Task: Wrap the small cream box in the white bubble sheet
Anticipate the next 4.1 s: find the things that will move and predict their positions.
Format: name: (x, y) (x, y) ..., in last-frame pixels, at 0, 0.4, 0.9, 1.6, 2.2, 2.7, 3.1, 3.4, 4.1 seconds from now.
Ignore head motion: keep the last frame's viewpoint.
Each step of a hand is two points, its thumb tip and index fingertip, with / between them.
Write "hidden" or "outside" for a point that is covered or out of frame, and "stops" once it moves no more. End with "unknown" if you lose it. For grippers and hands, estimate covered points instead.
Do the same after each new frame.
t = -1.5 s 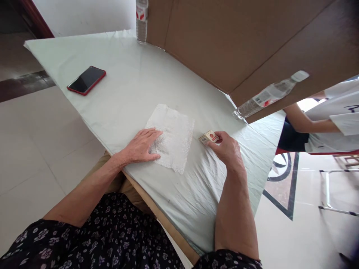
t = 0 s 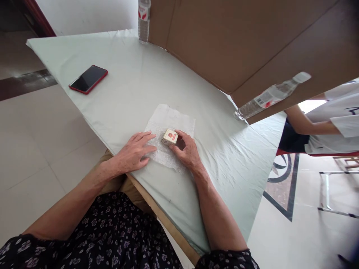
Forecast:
white bubble wrap sheet: (170, 136) (172, 134) (173, 129) stops
left hand: (145, 155)/(155, 151) (154, 146)/(157, 147) (162, 142)/(162, 143) (169, 135)/(166, 136) (167, 135)/(163, 137) (167, 135)/(164, 137) (154, 133)/(157, 124) (148, 133)/(152, 127) (154, 135)/(148, 127)
right hand: (170, 145)/(173, 131) (171, 146)/(172, 132) (179, 146)/(175, 131) (178, 140)/(179, 143) (177, 138)/(179, 141) (171, 142)/(167, 141) (168, 144)/(165, 138) (165, 145)/(163, 136) (166, 144)/(163, 136)

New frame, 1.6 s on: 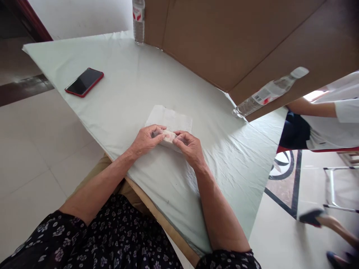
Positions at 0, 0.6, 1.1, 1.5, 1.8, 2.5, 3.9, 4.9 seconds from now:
small cream box with red logo: (169, 137) (167, 140) (163, 141) hidden hidden hidden hidden (173, 144)
white bubble wrap sheet: (169, 127) (170, 129) (169, 128) (170, 127) (169, 127) (168, 128) (177, 130) (175, 133)
left hand: (166, 135)/(162, 137) (163, 136)/(160, 138) (163, 136)/(161, 137) (151, 134)/(153, 124) (145, 134)/(148, 128) (150, 135)/(145, 127) unknown
right hand: (175, 140)/(176, 143) (173, 138)/(176, 141) (168, 142)/(164, 142) (165, 145)/(162, 139) (162, 145)/(160, 137) (163, 145)/(160, 137) (173, 148)/(166, 144) (178, 141)/(187, 130)

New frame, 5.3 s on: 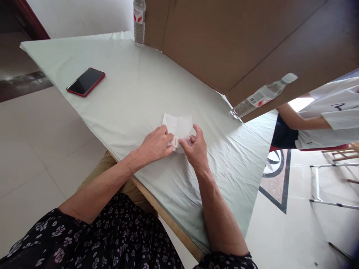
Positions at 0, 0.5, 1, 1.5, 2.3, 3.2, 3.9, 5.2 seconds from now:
small cream box with red logo: (174, 143) hidden hidden hidden hidden (170, 142) (169, 149) (173, 149)
white bubble wrap sheet: (177, 132) (172, 128) (172, 128) (174, 131) (176, 130) (176, 137) (169, 149) (174, 145)
left hand: (168, 144)/(169, 142) (169, 145)/(171, 141) (170, 142)/(170, 132) (170, 142)/(176, 131) (171, 143)/(177, 138) (170, 141)/(171, 134) (163, 149)/(167, 141) (172, 149)/(177, 138)
right hand: (180, 139)/(191, 124) (173, 138)/(179, 126) (176, 147)/(171, 127) (179, 135)/(177, 123) (173, 126)/(177, 126) (175, 132)/(174, 135) (169, 154)/(169, 142) (177, 147)/(179, 134)

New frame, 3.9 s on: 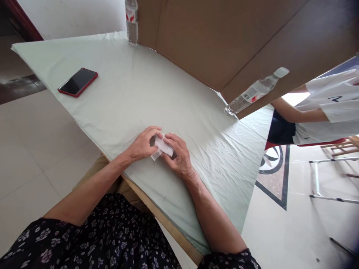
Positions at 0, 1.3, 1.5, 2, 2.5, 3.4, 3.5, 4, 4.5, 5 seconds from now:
small cream box with red logo: (163, 146) (167, 147) (166, 146) (167, 146) (166, 146) (164, 143) (164, 142) (165, 141) stops
white bubble wrap sheet: (163, 146) (168, 143) (168, 142) (168, 142) (165, 143) (164, 142) (163, 141) (165, 141) stops
left hand: (157, 147)/(161, 139) (166, 146)/(171, 135) (166, 146)/(170, 133) (166, 146)/(168, 132) (165, 146)/(169, 136) (162, 141)/(167, 135) (163, 140)/(167, 135) (162, 138)/(165, 133) (162, 138)/(163, 128) (157, 145)/(161, 122)
right hand: (163, 152)/(163, 139) (171, 144)/(173, 132) (171, 143)/(174, 132) (174, 141)/(175, 132) (169, 133)/(169, 128) (167, 138)/(163, 138) (167, 138)/(163, 138) (171, 142)/(167, 143) (163, 148)/(170, 129) (171, 141)/(177, 126)

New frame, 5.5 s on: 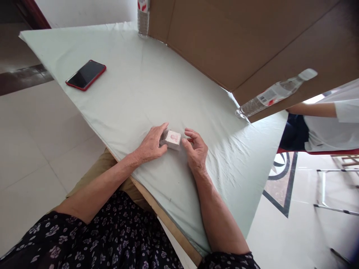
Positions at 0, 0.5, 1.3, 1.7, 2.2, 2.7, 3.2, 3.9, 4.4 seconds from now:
white bubble wrap sheet: (173, 140) (172, 139) (175, 138) (179, 133) (179, 134) (179, 137) (177, 134) (174, 131) (172, 134)
left hand: (164, 145)/(170, 123) (164, 144)/(172, 124) (174, 144)/(172, 123) (177, 148)/(175, 131) (176, 146)/(176, 131) (168, 139)/(167, 136) (149, 130)/(151, 124) (164, 132)/(167, 129) (165, 141)/(160, 151)
right hand: (183, 139)/(184, 134) (176, 139)/(175, 136) (184, 119)/(181, 122) (192, 100)/(190, 105) (184, 124)/(192, 122) (182, 131)/(187, 128) (195, 133)/(199, 124) (184, 133)/(179, 128) (178, 155)/(174, 153)

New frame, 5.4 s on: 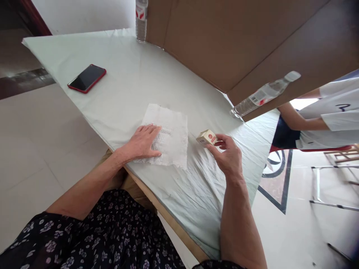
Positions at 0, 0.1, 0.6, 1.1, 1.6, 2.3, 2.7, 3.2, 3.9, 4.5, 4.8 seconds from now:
small cream box with red logo: (206, 138) (207, 146) (209, 147) (209, 147) (209, 147) (206, 147) (163, 137) (164, 137) (163, 138) (166, 136) (167, 137)
white bubble wrap sheet: (165, 136) (165, 136) (165, 136) (165, 136) (165, 136) (165, 136) (165, 136) (165, 136) (165, 136) (166, 125) (167, 125)
left hand: (159, 153)/(163, 129) (158, 152)/(162, 129) (158, 154)/(159, 129) (154, 148)/(155, 131) (155, 143)/(158, 133) (154, 153)/(158, 135) (155, 153)/(159, 131) (155, 153)/(159, 131) (145, 161)/(152, 143) (162, 138)/(160, 139) (166, 133)/(163, 134)
right hand: (205, 144)/(211, 137) (208, 149)/(213, 142) (163, 150)/(167, 136) (163, 152)/(169, 137) (164, 151)/(170, 137) (202, 149)/(205, 139) (164, 141)/(162, 128) (165, 144)/(165, 132) (164, 166)/(163, 155) (173, 138)/(173, 140) (171, 135)/(172, 138)

